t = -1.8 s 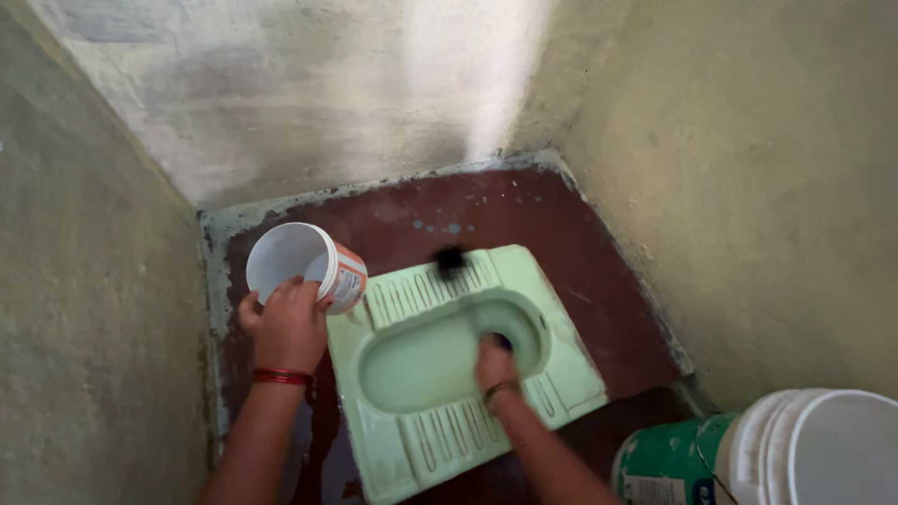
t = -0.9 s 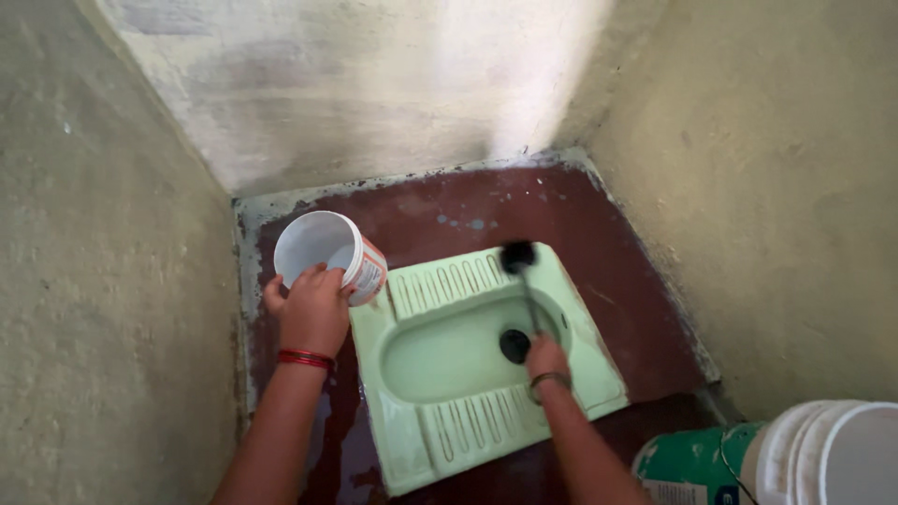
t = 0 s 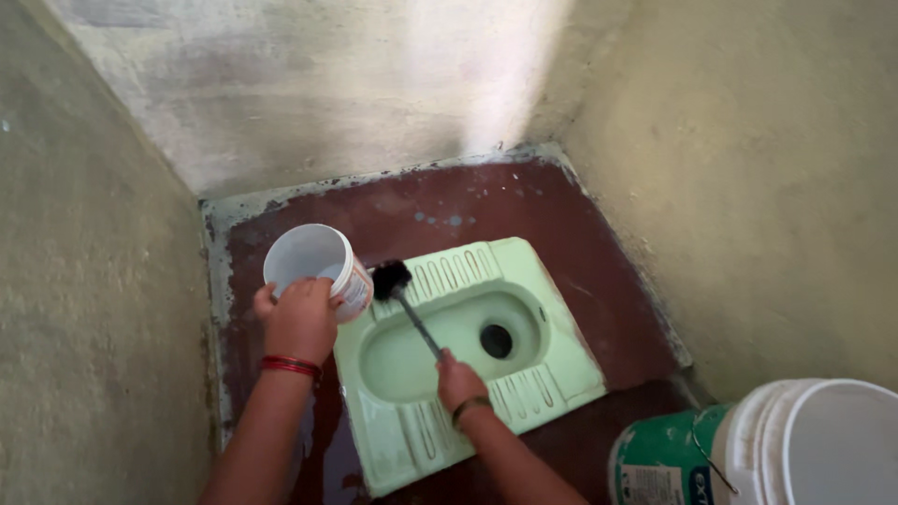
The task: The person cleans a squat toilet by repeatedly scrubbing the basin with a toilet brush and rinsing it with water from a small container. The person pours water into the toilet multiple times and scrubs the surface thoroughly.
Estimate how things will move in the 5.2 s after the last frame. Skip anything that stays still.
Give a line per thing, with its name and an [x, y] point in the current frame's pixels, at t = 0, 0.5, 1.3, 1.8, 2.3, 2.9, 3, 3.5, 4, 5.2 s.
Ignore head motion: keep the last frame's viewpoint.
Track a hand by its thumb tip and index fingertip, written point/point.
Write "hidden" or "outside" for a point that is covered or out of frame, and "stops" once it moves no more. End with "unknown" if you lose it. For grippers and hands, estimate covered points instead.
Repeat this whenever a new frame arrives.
small white plastic container with orange label: [317, 271] [376, 307] [441, 285] [507, 305] [580, 327] [657, 356] [644, 356] [549, 350] [542, 332] [252, 268]
black toilet brush: [417, 320] [416, 301] [448, 256] [530, 291] [622, 330] [708, 370] [694, 369] [591, 343] [583, 328] [418, 297]
left hand: [336, 297]/[330, 291] [395, 336]/[433, 293] [491, 320]/[483, 314] unknown
right hand: [441, 364]/[446, 358] [434, 342]/[434, 324] unknown

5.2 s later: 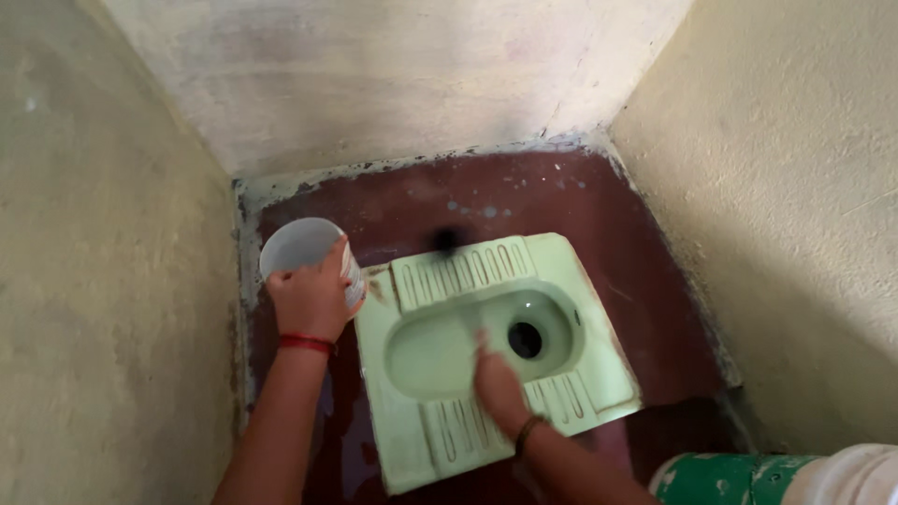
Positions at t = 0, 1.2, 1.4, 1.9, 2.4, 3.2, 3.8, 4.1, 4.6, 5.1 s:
small white plastic container with orange label: [312, 264] [308, 241] [305, 242] [310, 247] [318, 264] [315, 261] [326, 244] [305, 242] [289, 232] [275, 233]
black toilet brush: [463, 290] [503, 287] [478, 308] [459, 322] [531, 280] [425, 299] [384, 310] [541, 247] [351, 333] [436, 304]
left hand: [354, 285]/[345, 239] [344, 267]/[338, 251] [339, 266]/[338, 251] [339, 273]/[340, 258] [343, 296]/[341, 278] [324, 288]/[334, 277] [335, 275]/[344, 267] [315, 270]/[328, 257] [305, 259]/[318, 250] [316, 268]/[308, 245]
right hand: [481, 365]/[482, 336] [526, 348]/[522, 316] [542, 362]/[523, 327] [523, 349]/[514, 336] [546, 345]/[541, 308] [491, 336]/[481, 316] [449, 354]/[432, 324] [547, 301]/[552, 302] [431, 372]/[410, 339] [497, 355]/[479, 319]

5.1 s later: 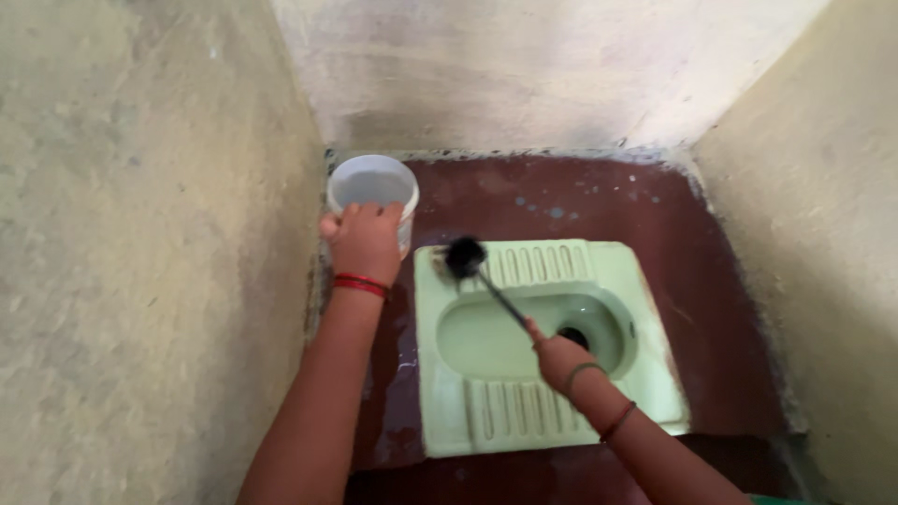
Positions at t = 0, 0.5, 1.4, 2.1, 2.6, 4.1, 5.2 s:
small white plastic container with orange label: [373, 199] [373, 194] [363, 188] [367, 190] [375, 197] [392, 204] [390, 214]
black toilet brush: [497, 293] [467, 278] [465, 276] [464, 268] [460, 267] [470, 270] [477, 279]
left hand: [402, 236]/[399, 214] [399, 233]/[397, 211] [391, 227]/[390, 208] [394, 226]/[394, 209] [401, 236]/[399, 216] [407, 242]/[414, 222] [409, 253]/[410, 231]
right hand: [550, 351]/[536, 314] [500, 347]/[496, 299] [519, 320]/[501, 293] [514, 315]/[496, 288] [510, 322]/[494, 293] [538, 313]/[509, 285] [537, 338]/[521, 302]

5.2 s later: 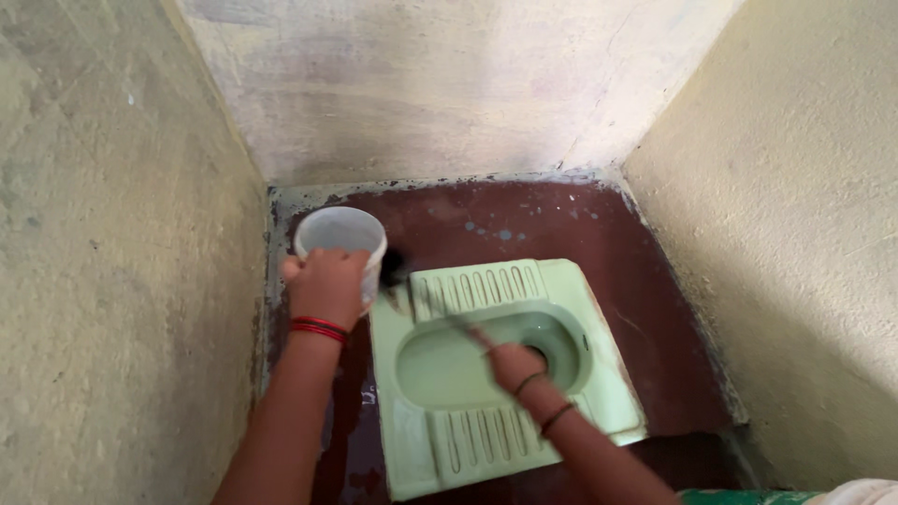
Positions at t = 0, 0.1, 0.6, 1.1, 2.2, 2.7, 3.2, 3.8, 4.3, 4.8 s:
black toilet brush: [438, 306] [526, 278] [392, 334] [580, 286] [503, 312] [494, 311] [501, 300] [496, 284] [484, 316] [489, 311]
left hand: [364, 288]/[363, 265] [362, 286]/[359, 264] [368, 281]/[369, 259] [348, 270]/[362, 256] [370, 273]/[367, 249] [371, 280]/[365, 252] [375, 284]/[369, 256] stops
right hand: [501, 360]/[483, 325] [556, 340]/[553, 309] [461, 384]/[440, 345] [579, 346]/[588, 315] [552, 348]/[540, 318] [548, 333]/[535, 323] [541, 335]/[535, 329] [528, 329]/[528, 327] [499, 374]/[502, 354] [500, 385]/[499, 370]

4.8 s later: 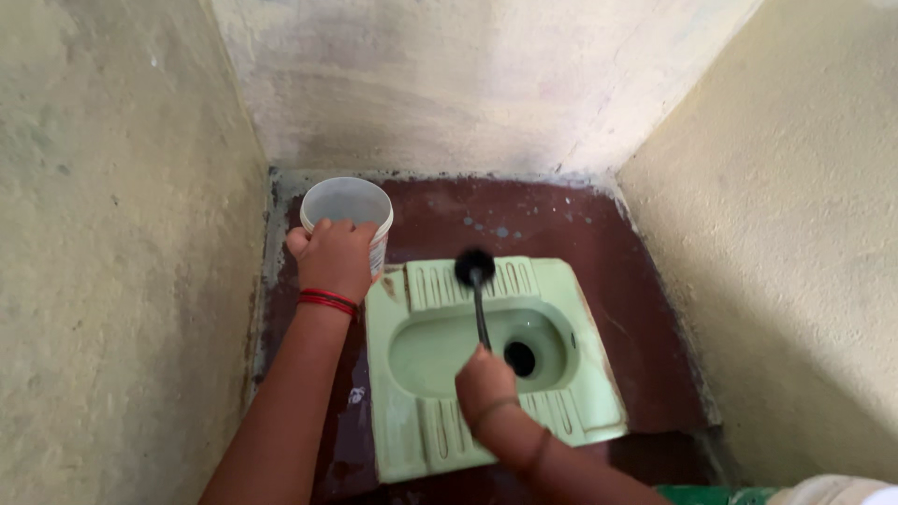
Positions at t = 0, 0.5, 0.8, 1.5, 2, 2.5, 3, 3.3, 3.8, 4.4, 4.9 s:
black toilet brush: [478, 307] [480, 295] [480, 293] [475, 299] [477, 312] [477, 313] [496, 282] [362, 349] [541, 293] [575, 287] [465, 302]
left hand: [378, 265]/[373, 239] [380, 272]/[377, 244] [378, 267]/[377, 243] [373, 261]/[377, 245] [380, 274]/[380, 247] [375, 263]/[378, 244] [372, 262]/[371, 239] [370, 260]/[367, 238] [363, 264]/[358, 238] [362, 253]/[367, 241] [365, 248]/[363, 234]
right hand: [482, 380]/[483, 366] [489, 362]/[491, 339] [483, 365]/[486, 352] [482, 369]/[484, 348] [487, 371]/[491, 364] [487, 371]/[492, 365] [510, 343]/[506, 317] [438, 400]/[413, 361] [531, 345]/[538, 335] [583, 337]/[587, 324] [504, 350]/[492, 334]

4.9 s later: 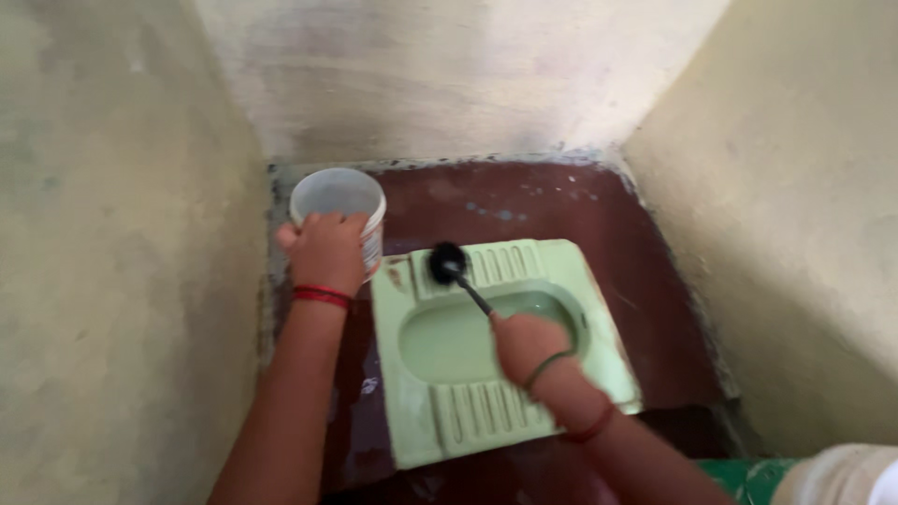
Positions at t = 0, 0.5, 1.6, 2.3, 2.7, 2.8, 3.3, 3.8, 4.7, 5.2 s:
small white plastic container with orange label: [340, 216] [350, 216] [355, 236] [365, 253] [375, 247] [369, 245] [373, 245] [361, 246] stops
black toilet brush: [471, 292] [530, 341] [504, 361] [529, 363] [466, 355] [476, 355] [487, 359] [508, 356] [544, 331] [551, 322]
left hand: [365, 245]/[363, 231] [375, 250]/[373, 233] [367, 252]/[377, 249] [377, 275]/[385, 260] [381, 270]/[393, 256] [383, 279]/[390, 257] [387, 294]/[391, 257] [379, 299]/[379, 260] [370, 265]/[374, 256] [369, 264]/[375, 253]
right hand: [514, 337]/[501, 322] [592, 334]/[605, 329] [569, 353]/[581, 353] [588, 351]/[596, 341] [531, 340]/[545, 334] [543, 342]/[554, 337] [547, 342]/[560, 336] [568, 343]/[577, 333] [595, 340]/[624, 347] [606, 332]/[628, 339]

